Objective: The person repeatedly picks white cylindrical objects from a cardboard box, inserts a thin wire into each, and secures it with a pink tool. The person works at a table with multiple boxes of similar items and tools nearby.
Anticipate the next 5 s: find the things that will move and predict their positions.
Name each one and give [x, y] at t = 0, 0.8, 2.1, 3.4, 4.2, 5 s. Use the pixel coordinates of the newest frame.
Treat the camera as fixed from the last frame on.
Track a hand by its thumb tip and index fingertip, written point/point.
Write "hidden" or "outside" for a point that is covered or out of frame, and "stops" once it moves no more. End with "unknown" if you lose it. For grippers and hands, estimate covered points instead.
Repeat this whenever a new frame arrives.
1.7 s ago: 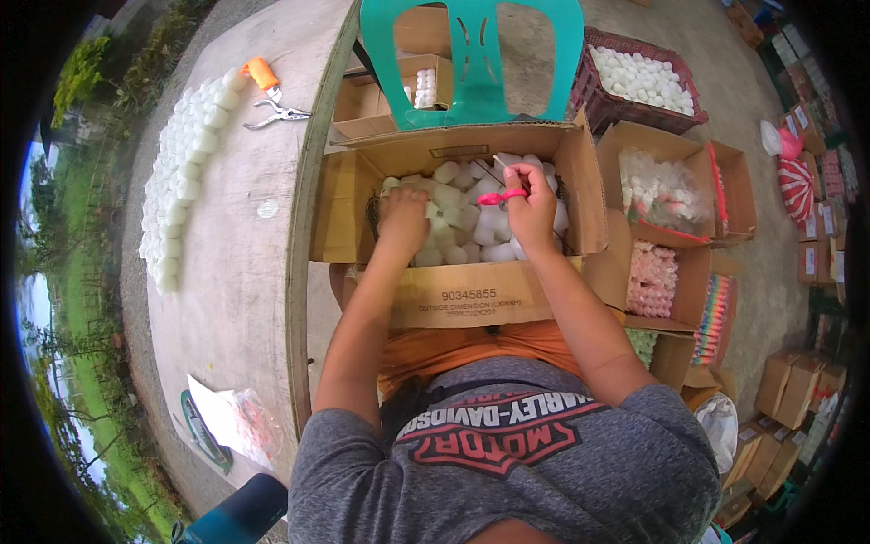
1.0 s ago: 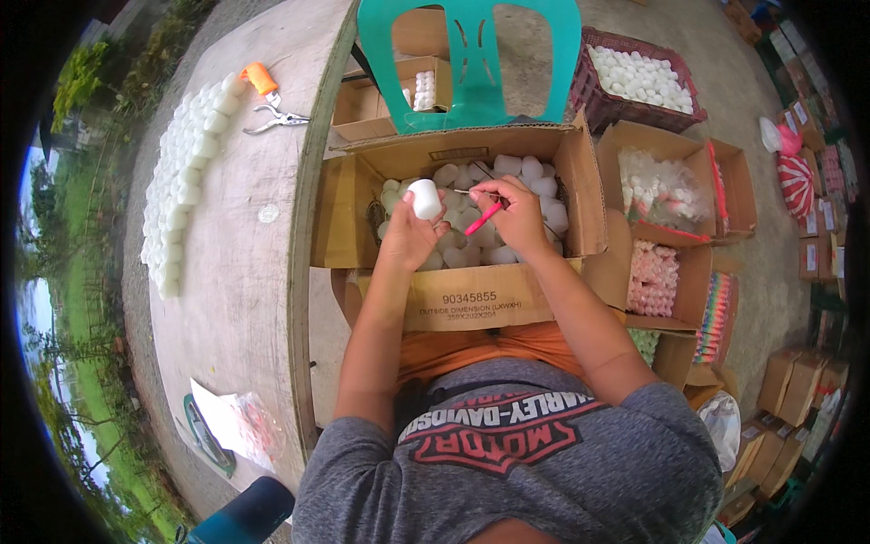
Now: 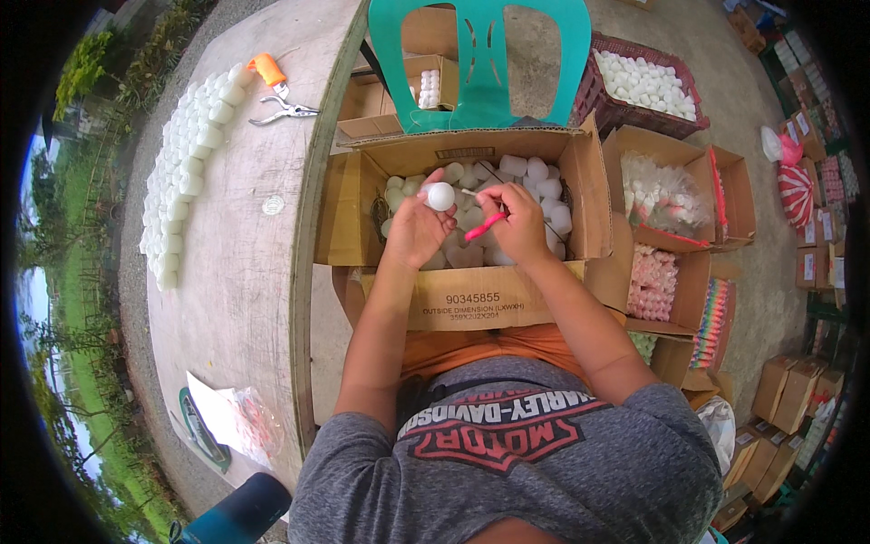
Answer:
pink-handled scissors: [489, 223] [503, 206] [475, 310] [477, 311] [467, 296] [476, 306]
white cylindrical candle: [440, 196] [402, 216] [407, 217] [419, 234] [441, 238] [436, 236]
short white wick: [470, 193] [494, 177] hidden hidden hidden hidden
thin metal rod: hidden hidden [483, 290] [476, 280] [485, 281] [480, 272]
left hand: [422, 191]/[440, 176] [423, 209]/[407, 203] [421, 203]/[407, 202] [448, 239]/[453, 236] [475, 251]/[473, 241] [459, 239]/[463, 232]
right hand: [482, 202]/[487, 192] [511, 196]/[514, 187] [487, 288]/[473, 288] [481, 284]/[472, 295] [491, 284]/[473, 273] [490, 287]/[480, 286]

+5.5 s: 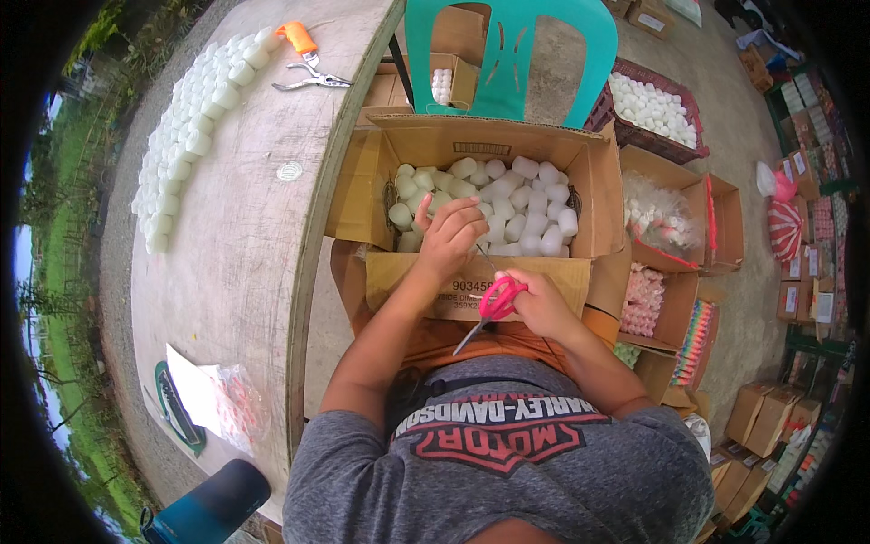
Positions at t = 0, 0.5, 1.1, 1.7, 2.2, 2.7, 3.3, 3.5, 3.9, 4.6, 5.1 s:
pink-handled scissors: [491, 310] [494, 303] [533, 287] [525, 243] [501, 251] [499, 249] [508, 232] [512, 233] [505, 230] [501, 228] [509, 226]
white cylindrical candle: [453, 226] [454, 225] [444, 200] [448, 202] [460, 207] [463, 209] [479, 207] [467, 195] [473, 197] [475, 201] [439, 183]
short white wick: hidden hidden [523, 269] [521, 191] [479, 215] [481, 217] [501, 212] [500, 204] [497, 206] [497, 207] [485, 195]
thin metal rod: [495, 269] [493, 263] [577, 313] [572, 254] [564, 202] stops
left hand: [475, 234]/[482, 230] [476, 232]/[479, 218] [461, 199]/[449, 188] [473, 199]/[451, 190] [479, 206]/[456, 188] [478, 212]/[458, 189] [480, 213]/[473, 185] [465, 200]/[462, 178] [470, 205]/[465, 179] [473, 209]/[467, 181] [428, 184]/[438, 171]
right hand: [504, 287]/[491, 287] [501, 274]/[495, 285] [545, 260]/[533, 259] [531, 226]/[532, 208] [497, 230]/[502, 222] [499, 231]/[507, 227] [500, 216]/[502, 207] [508, 213]/[508, 205] [508, 214]/[508, 207] [505, 214]/[505, 206] [513, 211]/[513, 204]

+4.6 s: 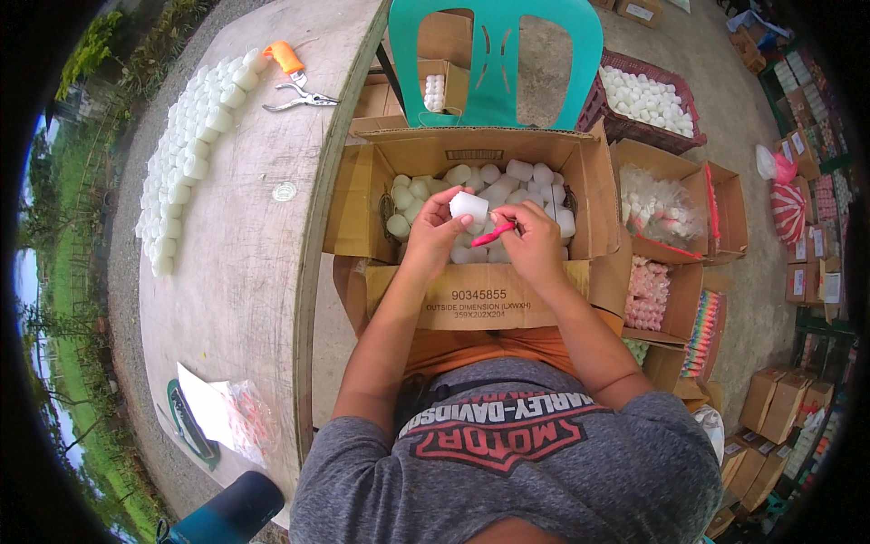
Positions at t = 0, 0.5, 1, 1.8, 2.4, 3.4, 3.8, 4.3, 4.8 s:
pink-handled scissors: [496, 234] [504, 232] [510, 241] [512, 251] [507, 248] [498, 247] [497, 245] [485, 235] [501, 213]
white cylindrical candle: [469, 208] [433, 193] [440, 201] [452, 204] [456, 207] [462, 209] [454, 204] [452, 221] [455, 224]
short white wick: [491, 214] [478, 202] [481, 208] [484, 217] [486, 218] [486, 215] [482, 212] [462, 199] [477, 197]
left hand: [467, 216]/[461, 188] [421, 195]/[431, 181] [429, 202]/[442, 186] [440, 207]/[450, 183] [451, 213]/[453, 184] [456, 216]/[455, 185] [454, 213]/[448, 182] [445, 198]/[458, 202] [455, 202]/[462, 201]
right hand: [499, 219]/[499, 212] [507, 216]/[506, 209] [508, 228]/[505, 212] [507, 233]/[510, 224] [498, 231]/[506, 224] [491, 226]/[493, 214] [492, 224]/[495, 214] [479, 216]/[472, 197] [502, 203]/[497, 194]

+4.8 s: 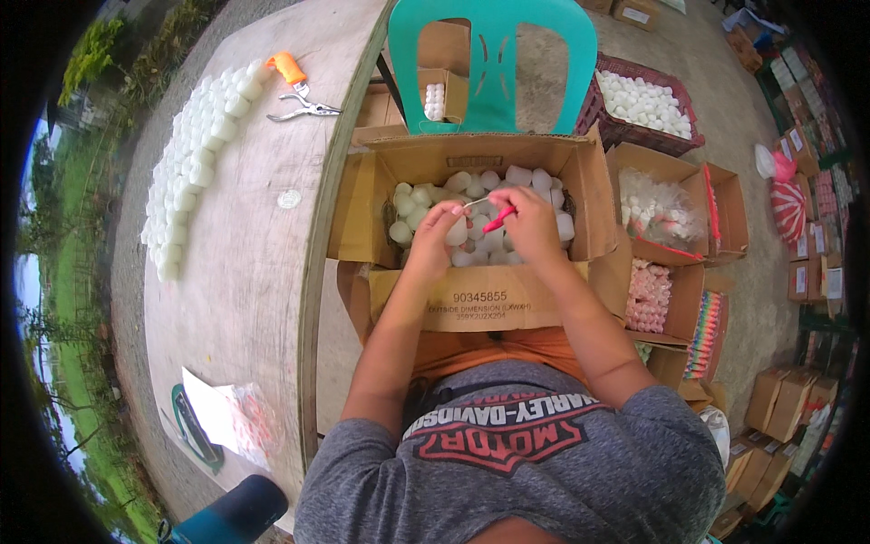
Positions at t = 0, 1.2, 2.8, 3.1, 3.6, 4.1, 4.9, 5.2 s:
pink-handled scissors: [500, 218] [487, 244] [477, 246] [462, 260] [513, 230] [490, 244] [487, 258] [489, 251]
white cylindrical candle: [455, 230] [458, 232] [443, 212] [435, 206] [443, 214] [444, 219] [455, 236] [458, 238]
short white wick: [476, 203] [477, 220] [429, 183] [450, 229] [475, 197] [457, 202] [478, 212] [479, 217]
left hand: [455, 208]/[462, 207] [472, 221]/[471, 221] [445, 210]/[440, 191] [442, 204]/[437, 190] [429, 198]/[451, 205] [435, 203]/[448, 190] [451, 228]/[477, 209] [456, 230]/[483, 214]
right hand: [500, 208]/[496, 199] [483, 225]/[489, 217] [475, 237]/[474, 220] [458, 252]/[463, 249] [507, 209]/[519, 197] [492, 242]/[474, 219] [478, 266]/[477, 258] [483, 261]/[480, 256]

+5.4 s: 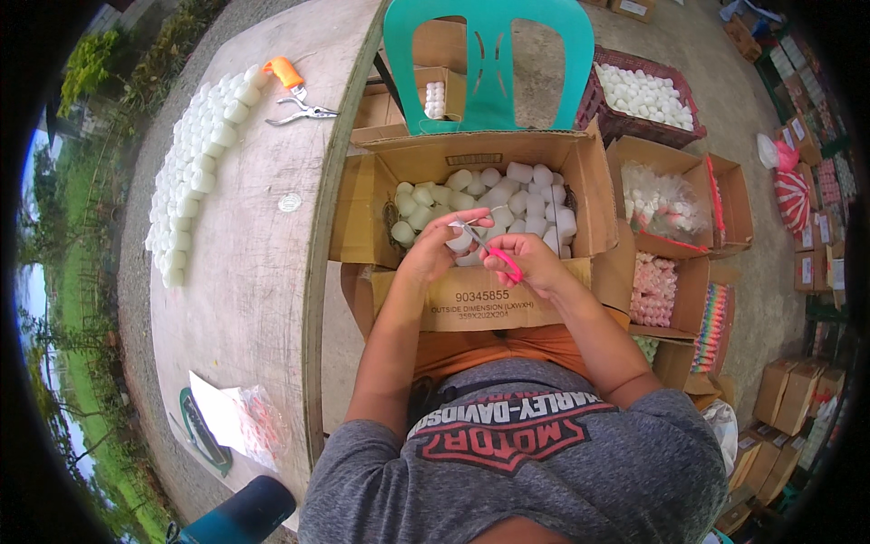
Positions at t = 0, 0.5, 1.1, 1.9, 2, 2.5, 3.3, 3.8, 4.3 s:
pink-handled scissors: [489, 252] [491, 253] [535, 261] [561, 254] [578, 247] [566, 225] [535, 222] stops
white cylindrical candle: [458, 238] [461, 243] [442, 239] [426, 195] [423, 191] hidden hidden hidden hidden
short white wick: [483, 215] [482, 226] [521, 216] [582, 201] [593, 204] hidden hidden hidden hidden
long white wick string: hidden hidden hidden hidden hidden hidden hidden [492, 152] [502, 125]
large printed cardboard box: [478, 228] [478, 228] [478, 228] [478, 228] [478, 228] [478, 228] [486, 230] [490, 216] [495, 211]
left hand: [457, 228]/[483, 213] [461, 234]/[488, 218] [443, 228]/[464, 213] [430, 199]/[429, 182] [422, 195]/[422, 179] [442, 216]/[445, 197] [459, 193]/[457, 181] [490, 138]/[485, 135] [490, 106]/[489, 106]
right hand: [484, 262]/[482, 256] [480, 261]/[480, 258] [537, 246]/[524, 223] [568, 222]/[550, 216] [582, 221]/[564, 213] [563, 205]/[556, 180] [552, 213]/[542, 178] [542, 209]/[537, 193] [542, 207]/[539, 192]

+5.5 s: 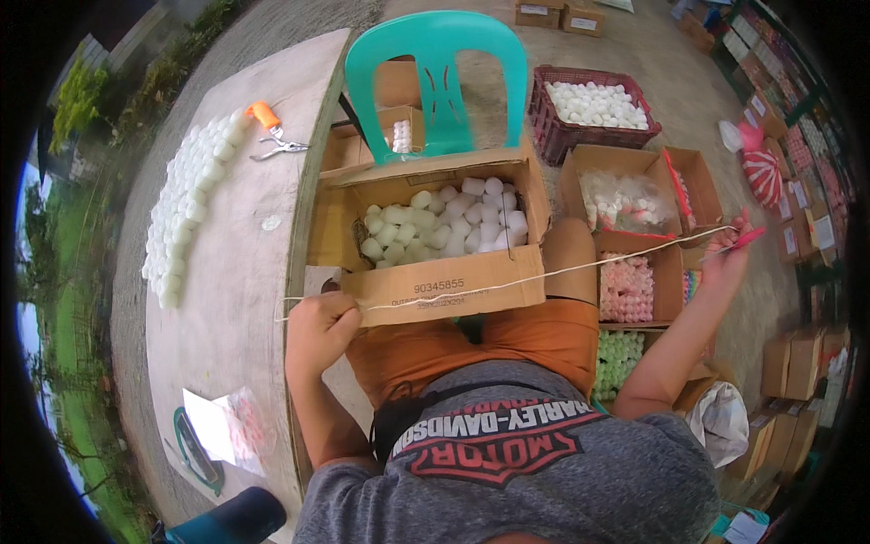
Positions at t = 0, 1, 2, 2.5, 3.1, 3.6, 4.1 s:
pink-handled scissors: [739, 242] [466, 316] [523, 261] [514, 260] [490, 291] [500, 262] [471, 286]
white cylindrical candle: hidden hidden hidden [414, 214] [439, 282] [397, 264] [420, 275]
long white wick string: [523, 280] [441, 356] [455, 336] [455, 326] [443, 341] stops
left hand: [350, 312]/[346, 317] [401, 217]/[411, 208] [415, 220]/[421, 207] [420, 211]/[427, 205] [461, 271]/[464, 269] [417, 246]/[418, 246] [442, 262]/[440, 256]
right hand: [750, 224]/[744, 206] [467, 300]/[452, 276] [515, 233]/[506, 230] [498, 242]/[492, 234] [470, 268]/[470, 240] [514, 274]/[474, 250] [457, 310]/[467, 260]

